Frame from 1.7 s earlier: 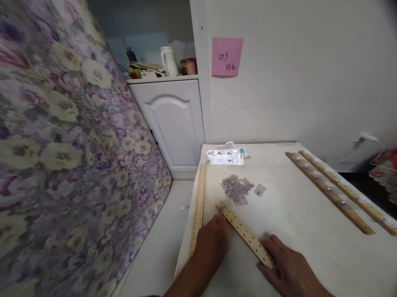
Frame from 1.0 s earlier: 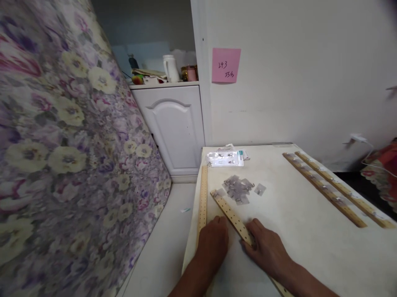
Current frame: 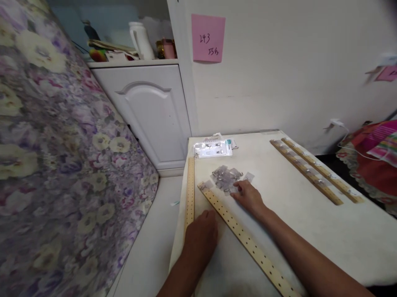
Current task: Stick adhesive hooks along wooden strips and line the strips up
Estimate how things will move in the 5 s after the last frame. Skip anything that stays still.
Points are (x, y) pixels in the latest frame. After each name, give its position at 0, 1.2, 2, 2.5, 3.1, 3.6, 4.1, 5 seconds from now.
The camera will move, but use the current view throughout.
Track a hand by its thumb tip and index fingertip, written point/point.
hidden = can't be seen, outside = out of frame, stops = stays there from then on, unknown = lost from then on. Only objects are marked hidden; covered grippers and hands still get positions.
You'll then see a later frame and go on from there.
clear adhesive hook: (233, 190) (214, 198) stops
left hand: (214, 222)/(217, 219) (207, 222)/(210, 207) (207, 221)/(212, 205) (208, 221)/(212, 205) (208, 221)/(212, 206) (207, 220)/(212, 205) (207, 220)/(212, 204) (214, 225)/(217, 220)
right hand: (234, 194)/(234, 187) (218, 192)/(215, 191) (218, 191)/(215, 189) (219, 191)/(215, 189) (219, 193)/(216, 188) (220, 201)/(210, 199) (220, 201)/(210, 199) (230, 194)/(228, 196)

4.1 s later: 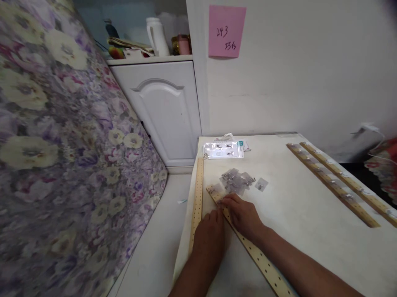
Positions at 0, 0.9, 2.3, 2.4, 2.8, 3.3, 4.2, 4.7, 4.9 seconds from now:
clear adhesive hook: hidden (242, 202) (235, 214) stops
left hand: (215, 226)/(221, 209) (223, 233)/(226, 228) (223, 244)/(230, 226) stops
right hand: (230, 208)/(220, 204) (242, 201)/(240, 203) (238, 212)/(236, 207) stops

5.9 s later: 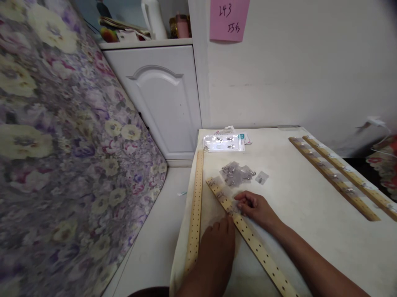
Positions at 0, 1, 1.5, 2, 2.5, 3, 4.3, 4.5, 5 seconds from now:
clear adhesive hook: (262, 177) (262, 177) (262, 177) (261, 177) (259, 190) (247, 219) (251, 227) stops
left hand: (223, 235)/(231, 217) (224, 235)/(231, 217) (220, 235)/(229, 217) (220, 241)/(230, 237) (228, 245)/(234, 246) (225, 259)/(236, 235) (230, 262)/(242, 237) stops
right hand: (239, 205)/(235, 201) (233, 208)/(235, 200) (250, 189)/(248, 187) (266, 177)/(267, 175) (266, 188)/(263, 183) (251, 218)/(246, 211) (254, 224)/(254, 221) stops

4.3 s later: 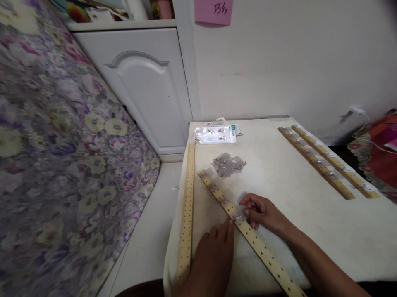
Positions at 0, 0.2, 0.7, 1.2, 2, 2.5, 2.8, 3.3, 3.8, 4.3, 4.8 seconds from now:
perforated wooden strip: (245, 229) (245, 229) (245, 229) (245, 229) (245, 229) (245, 229) (250, 245) (246, 246) (236, 231) (239, 220) (239, 220)
clear adhesive hook: (214, 185) (214, 185) (214, 185) (214, 185) (214, 185) (214, 185) (214, 187) (214, 185) (210, 175) stops
clear adhesive hook: (225, 199) (225, 199) (225, 199) (225, 199) (225, 199) (225, 199) (225, 202) (226, 200) (220, 188) stops
clear adhesive hook: (240, 214) (240, 215) (240, 215) (240, 215) (239, 215) (238, 215) (240, 215) (239, 214) (231, 202) (228, 201) (228, 201)
left hand: (220, 248)/(232, 224) (219, 248)/(231, 222) (220, 246)/(231, 221) (219, 244)/(232, 220) (220, 244)/(232, 220) (222, 245)/(230, 226) (222, 244)/(227, 242) (221, 244)/(226, 241) (221, 243)/(226, 241) (220, 243)/(226, 239) (217, 242)/(225, 233)
right hand: (243, 211)/(243, 208) (243, 211)/(243, 208) (244, 212)/(243, 208) (243, 211)/(242, 208) (238, 212)/(240, 208) (249, 208)/(250, 207) (258, 255)/(261, 240) (256, 250)/(260, 248) (244, 232)/(247, 230) (248, 220)/(250, 218) (243, 163)/(241, 162)

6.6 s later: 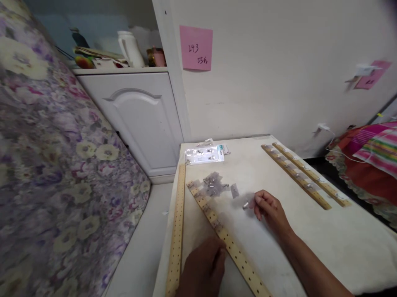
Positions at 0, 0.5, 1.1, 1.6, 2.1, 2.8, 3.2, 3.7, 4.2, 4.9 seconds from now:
clear adhesive hook: (248, 202) (231, 236) (236, 242) stops
left hand: (221, 252)/(226, 254) (231, 248)/(228, 231) (222, 267)/(229, 264) (223, 282)/(229, 256) (223, 286)/(231, 255) (224, 284)/(231, 255) stops
right hand: (256, 198)/(255, 204) (238, 232)/(240, 234) (239, 240)/(237, 235) stops

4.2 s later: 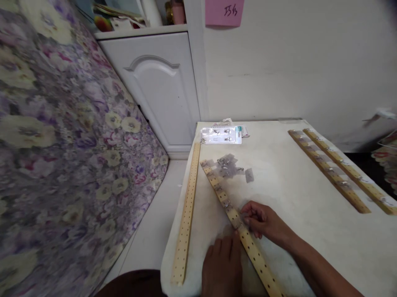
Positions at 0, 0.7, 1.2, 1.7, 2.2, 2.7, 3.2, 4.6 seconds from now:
clear adhesive hook: (249, 175) (249, 175) (249, 175) (249, 175) (251, 175) (271, 195) (280, 228) (263, 246)
left hand: (229, 256)/(237, 233) (229, 255)/(237, 233) (229, 256)/(238, 234) (225, 254)/(236, 233) (224, 252)/(233, 241) (229, 255)/(240, 245) (244, 263)/(253, 257) (251, 260)/(250, 266)
right hand: (245, 220)/(245, 219) (244, 220)/(243, 217) (241, 217)/(243, 219) (246, 210)/(244, 209) (255, 178)/(249, 173) (277, 191)/(275, 192) (285, 223)/(275, 213) (265, 245)/(267, 246)

